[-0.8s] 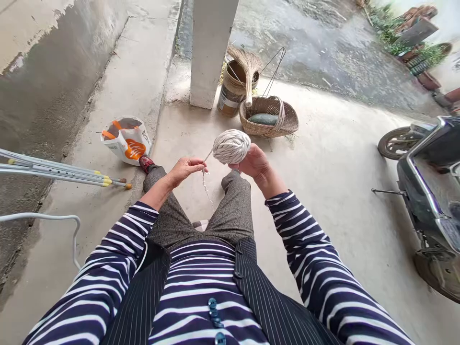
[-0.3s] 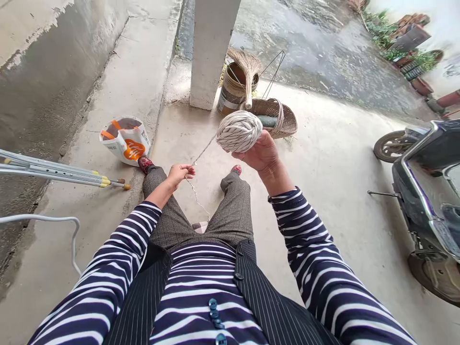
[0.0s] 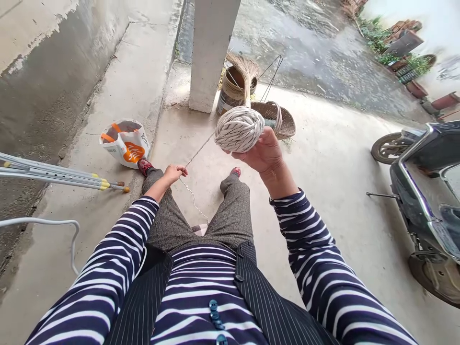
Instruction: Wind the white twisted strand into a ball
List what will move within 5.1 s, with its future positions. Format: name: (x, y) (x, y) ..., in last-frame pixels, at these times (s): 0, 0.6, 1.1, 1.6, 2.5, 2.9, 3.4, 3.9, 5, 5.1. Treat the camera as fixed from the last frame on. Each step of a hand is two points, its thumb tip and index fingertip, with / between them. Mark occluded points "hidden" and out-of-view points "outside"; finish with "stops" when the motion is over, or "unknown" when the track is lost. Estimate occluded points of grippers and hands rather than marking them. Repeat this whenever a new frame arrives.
ball of white twisted strand: (239, 129) (223, 143) (230, 144) (243, 126) (244, 117) (237, 124) (250, 116) (232, 138) (232, 130) (234, 132)
left hand: (184, 173)/(187, 174) (215, 150)/(213, 160) (202, 163)/(204, 167) (204, 173)/(203, 174) (210, 174)/(208, 178) (221, 168)/(218, 160) (210, 176)/(209, 181) (210, 159)/(208, 148) (210, 180)/(207, 185) (208, 180)/(205, 186)
right hand: (249, 133)/(233, 127) (232, 145)/(221, 141) (240, 148)/(229, 138) (253, 130)/(239, 124) (257, 121)/(241, 115) (249, 132)/(236, 119) (262, 117)/(242, 118) (241, 140)/(229, 134) (227, 141)/(240, 124) (227, 143)/(238, 126)

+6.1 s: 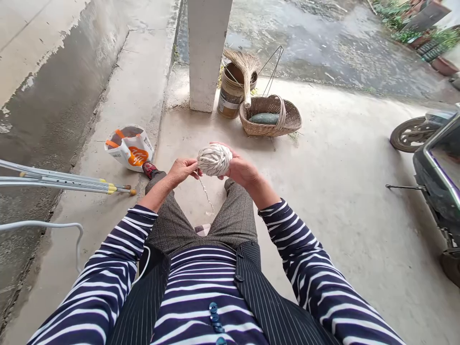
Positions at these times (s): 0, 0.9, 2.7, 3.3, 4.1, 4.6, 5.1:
ball of white twisted strand: (214, 160) (238, 136) hidden (214, 191) (242, 160) (273, 136) (281, 135)
left hand: (205, 164)/(202, 171) (186, 125)/(185, 127) (211, 189)/(207, 197) (204, 179)/(199, 187) (200, 181)/(197, 187) (194, 185)/(190, 185) (190, 180)/(187, 183)
right hand: (223, 166)/(211, 144) (245, 146)/(235, 125) unknown

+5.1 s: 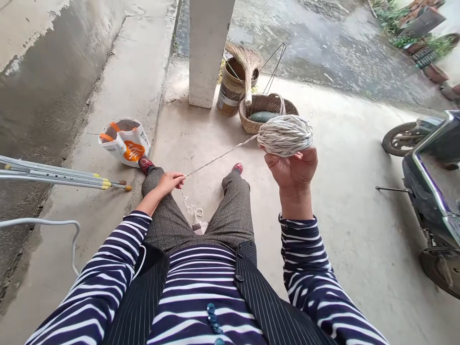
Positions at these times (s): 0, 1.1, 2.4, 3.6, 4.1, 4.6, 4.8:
ball of white twisted strand: (285, 135) (230, 157) (336, 105) (261, 132) (227, 151) (240, 144) (231, 157)
left hand: (188, 178)/(184, 181) (224, 168)/(221, 171) (194, 174)/(191, 177) (200, 177)/(199, 182) (219, 163)/(219, 159) (212, 187)/(209, 196) (209, 182)/(205, 191)
right hand: (299, 143)/(290, 124) (242, 162)/(232, 146) (358, 112)/(341, 102) (270, 139)/(263, 119) (237, 158)/(231, 135) (234, 156)/(242, 134) (227, 168)/(231, 150)

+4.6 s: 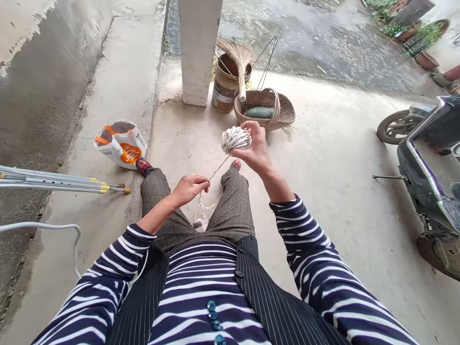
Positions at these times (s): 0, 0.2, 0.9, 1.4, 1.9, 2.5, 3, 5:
ball of white twisted strand: (236, 140) (227, 153) (205, 188) (220, 178) (224, 172) (221, 192) (230, 172) (259, 132)
left hand: (210, 184)/(207, 193) (207, 180)/(203, 188) (201, 176)/(204, 177) (202, 187)/(201, 195) (209, 193)/(205, 201) (208, 184)/(206, 189) (203, 182)/(202, 181) (189, 172)/(192, 167)
right hand: (230, 152)/(237, 130) (225, 165)/(227, 147) (213, 199)/(205, 173) (225, 184)/(221, 169) (222, 180)/(224, 164) (229, 195)/(215, 177) (237, 174)/(221, 158) (269, 142)/(260, 121)

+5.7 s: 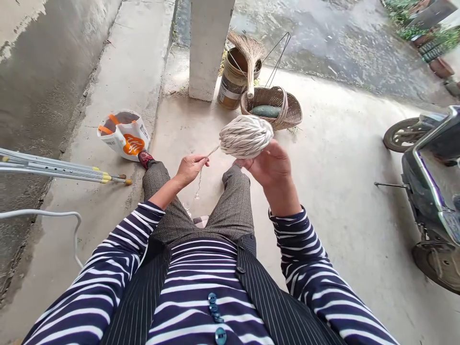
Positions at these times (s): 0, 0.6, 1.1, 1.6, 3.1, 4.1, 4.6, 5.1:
ball of white twisted strand: (296, 122) (329, 112) (243, 138) (248, 136) hidden (230, 157) (239, 129) (236, 114)
left hand: (208, 159)/(209, 166) (199, 146)/(203, 148) (231, 149)/(232, 152) (222, 173)/(219, 182) (217, 176)/(213, 185) (230, 134)/(226, 142) unknown

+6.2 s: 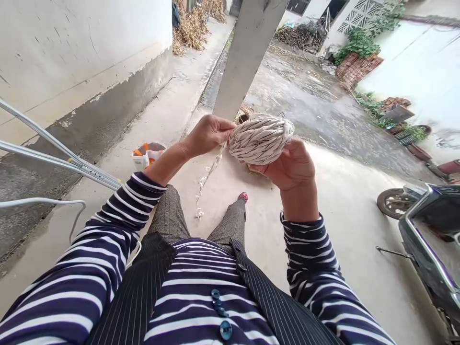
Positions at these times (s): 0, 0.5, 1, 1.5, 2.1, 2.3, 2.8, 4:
ball of white twisted strand: (260, 139) (251, 150) (246, 147) (258, 144) (267, 146) (262, 148) (296, 137) (290, 125)
right hand: (275, 141)/(253, 126) (260, 151)/(248, 143) (254, 148)/(242, 139) (264, 146)/(255, 139) (275, 147)/(260, 139) (272, 149)/(259, 140) (306, 142)/(295, 129) (297, 129)/(290, 122)

